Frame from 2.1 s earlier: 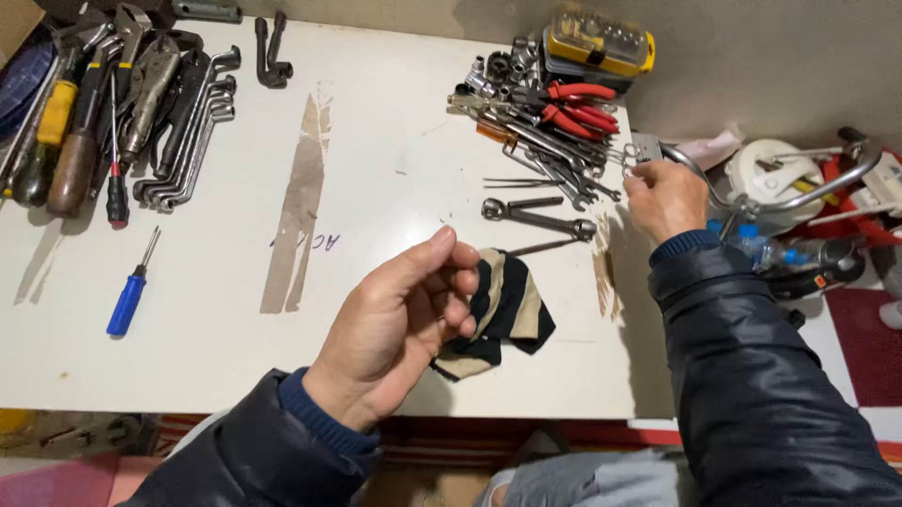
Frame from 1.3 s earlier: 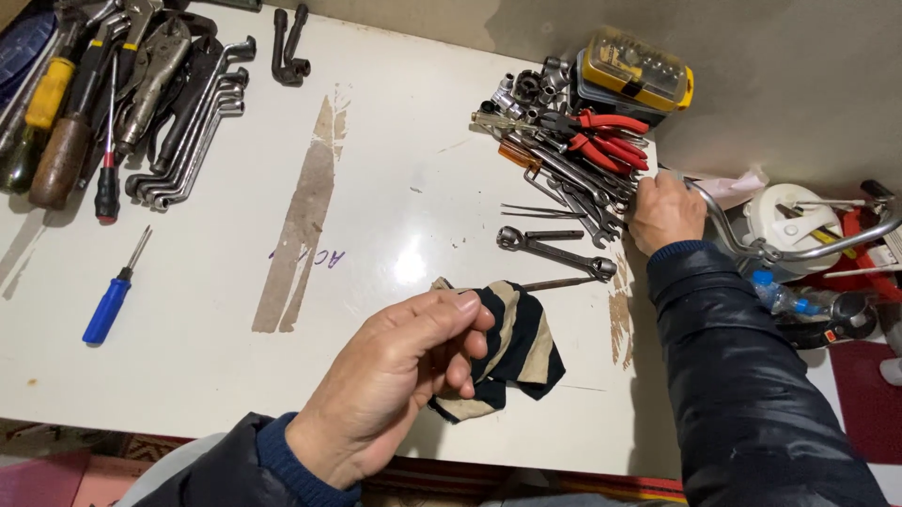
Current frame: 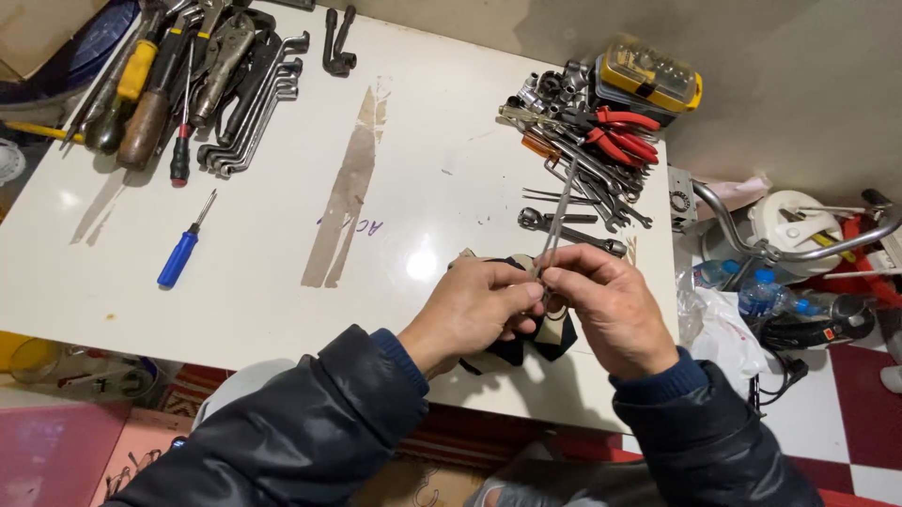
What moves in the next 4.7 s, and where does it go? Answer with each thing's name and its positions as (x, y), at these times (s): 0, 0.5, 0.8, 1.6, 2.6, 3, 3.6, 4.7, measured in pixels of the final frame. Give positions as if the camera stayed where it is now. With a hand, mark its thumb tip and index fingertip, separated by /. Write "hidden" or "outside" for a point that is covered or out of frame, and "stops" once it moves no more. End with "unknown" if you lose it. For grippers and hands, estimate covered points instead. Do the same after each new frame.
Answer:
steel ring-handled forceps: (557, 230) (529, 218) (518, 213) (561, 259) (573, 278) (560, 280) (556, 291) (544, 290)
black and beige striped cloth: (528, 335) (488, 323) (546, 263) (616, 248) (598, 255) (582, 257) (575, 258) (569, 265)
left hand: (542, 291)/(537, 285) (512, 260)/(516, 252) (500, 262)/(505, 258) (528, 298)/(533, 301) (542, 308)/(544, 313) (541, 293)/(545, 303) (546, 301)/(550, 313) (538, 298)/(526, 308)
right hand: (546, 272)/(539, 259) (483, 335)/(495, 285) (554, 280)/(566, 268) (650, 208)/(632, 201) (633, 212)/(613, 204) (598, 226)/(593, 217) (594, 235)/(577, 221) (580, 240)/(573, 235)

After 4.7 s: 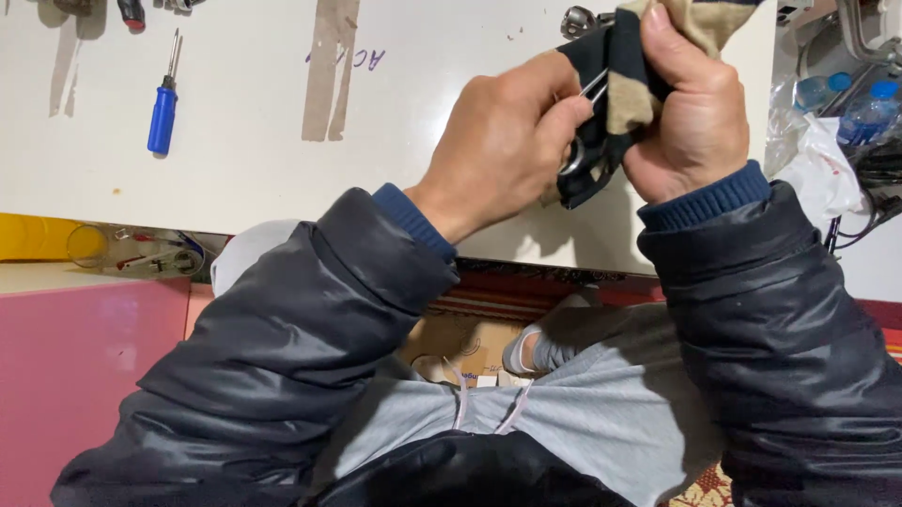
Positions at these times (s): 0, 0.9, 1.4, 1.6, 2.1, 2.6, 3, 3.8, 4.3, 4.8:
steel ring-handled forceps: (592, 89) (602, 71) (614, 80) (625, 68) (622, 64) (639, 42) (621, 77) (630, 70) (586, 108) (634, 32)
black and beige striped cloth: (627, 70) (647, 47) (654, 40) (663, 33) (661, 35) (720, 14) (657, 36) (671, 22) (618, 44) outside
left hand: (583, 102)/(566, 120) (581, 77)/(592, 106) (614, 109)/(603, 128) (621, 99)/(593, 132) (602, 77)/(614, 106) (586, 88)/(601, 99) (590, 115)/(607, 98) (588, 113)/(595, 105) (586, 88)/(596, 108) (578, 81)/(599, 110)
right hand: (650, 9)/(639, 4) outside outside outside outside outside outside outside outside outside

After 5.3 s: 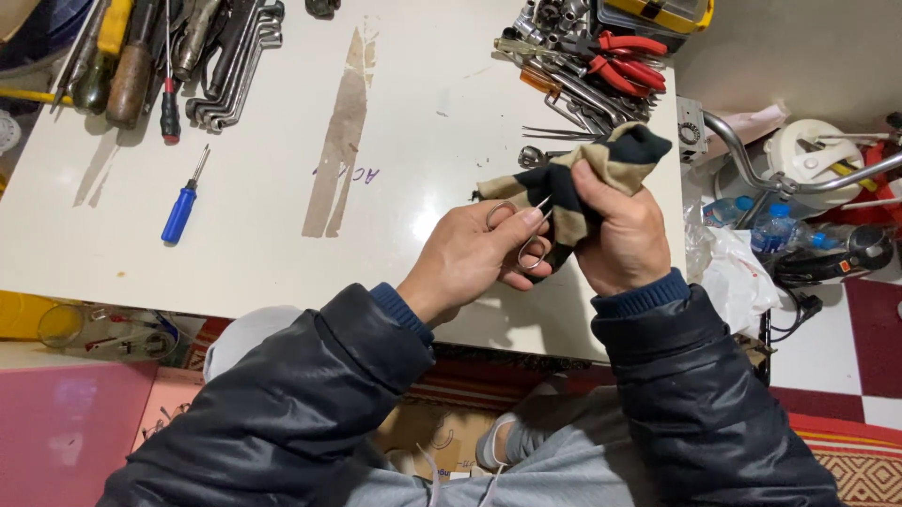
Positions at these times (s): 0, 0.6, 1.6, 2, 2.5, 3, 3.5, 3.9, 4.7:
steel ring-handled forceps: (543, 208) (542, 209) (549, 205) (548, 212) (543, 213) (542, 223) (558, 202) (557, 198) (561, 209)
black and beige striped cloth: (571, 183) (566, 188) (579, 179) (577, 190) (567, 192) (565, 185) (608, 178) (587, 180) (601, 182)
right hand: (575, 166)/(570, 148) (573, 162)/(574, 142) (588, 150)/(585, 136) (587, 163)/(590, 155) (579, 167)/(575, 159) (575, 155)/(542, 151) (642, 133)/(620, 128) (603, 153)/(582, 137) (624, 139)/(620, 135)

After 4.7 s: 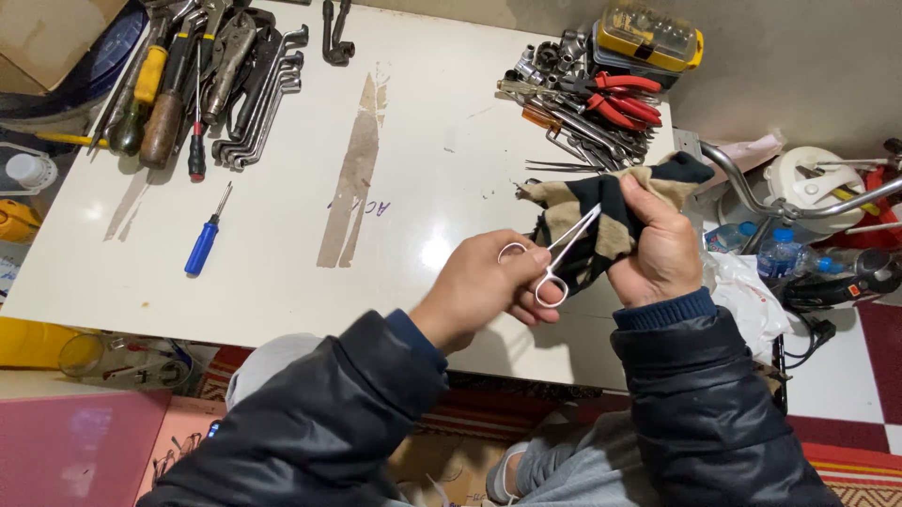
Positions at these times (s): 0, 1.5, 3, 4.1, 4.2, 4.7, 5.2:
steel ring-handled forceps: (565, 241) (571, 241) (559, 194) (542, 204) (525, 204) (491, 188) (494, 192)
black and beige striped cloth: (603, 214) (606, 211) (576, 233) (564, 255) (549, 268) (583, 243) (565, 245)
left hand: (547, 254)/(548, 261) (552, 255)/(553, 270) (536, 239)/(539, 254) (533, 227)/(525, 229) (541, 211)/(533, 210) (506, 190)/(510, 202) (510, 197)/(519, 205)
right hand: (623, 174)/(619, 170) (625, 175)/(617, 168) (535, 227)/(544, 218) (536, 278)/(541, 260) (530, 289)/(531, 266) (565, 227)/(556, 217) (529, 227)/(533, 240)

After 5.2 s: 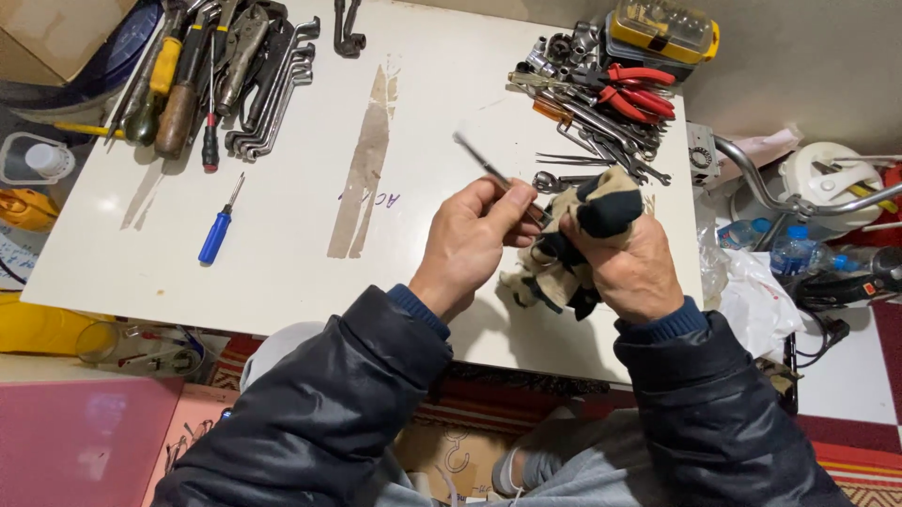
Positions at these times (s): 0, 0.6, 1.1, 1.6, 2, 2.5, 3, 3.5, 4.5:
steel ring-handled forceps: (505, 183) (519, 182) (547, 210) (486, 198) (482, 184) (503, 189) (538, 195) (548, 208) (518, 174)
black and beige striped cloth: (575, 237) (561, 254) (551, 270) (563, 234) (591, 219) (560, 262) (541, 272) (545, 271) (557, 253)
left hand: (521, 188)/(529, 197) (540, 191)/(543, 194) (558, 227)/(552, 230) (501, 190)/(512, 197) (489, 179)/(503, 175) (519, 188)/(526, 185) (549, 203)/(553, 201) (551, 221)/(559, 207) (526, 187)/(533, 179)
right hand: (540, 218)/(543, 231) (553, 227)/(541, 248) (560, 281)/(553, 277) (554, 237)/(538, 246) (574, 217)/(569, 225) (534, 240)/(544, 224) (532, 272)/(526, 272) (541, 274)/(530, 276) (555, 225)/(560, 234)

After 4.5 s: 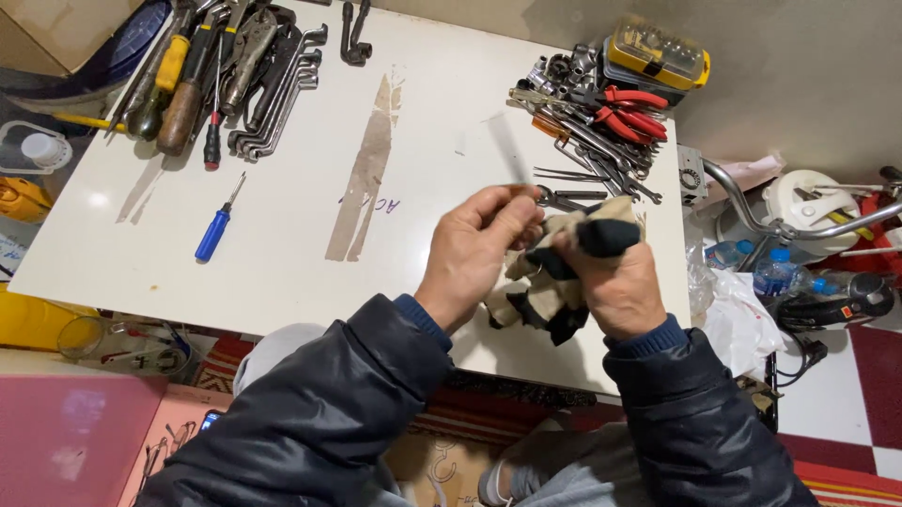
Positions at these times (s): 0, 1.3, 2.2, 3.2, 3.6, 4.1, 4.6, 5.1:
steel ring-handled forceps: (524, 186) (565, 256) (581, 246) (589, 269) (574, 246) (560, 275) (572, 254) (582, 258)
black and beige striped cloth: (557, 263) (589, 249) (577, 246) (603, 231) (604, 232) (580, 237) (590, 232) (607, 230)
left hand: (532, 199)/(538, 191) (556, 270)/(567, 265) (550, 264)/(562, 266) (591, 300)/(579, 256) (566, 257)/(570, 254) (544, 242)/(557, 266) (556, 244)/(568, 269) (561, 262)/(567, 287)
right hand: (556, 236)/(560, 246) (580, 194)/(580, 212) (565, 231)/(594, 210) (608, 198)/(636, 193) (604, 201)/(634, 185) (555, 236)/(597, 207) (574, 217)/(610, 192) (618, 197)/(638, 186)

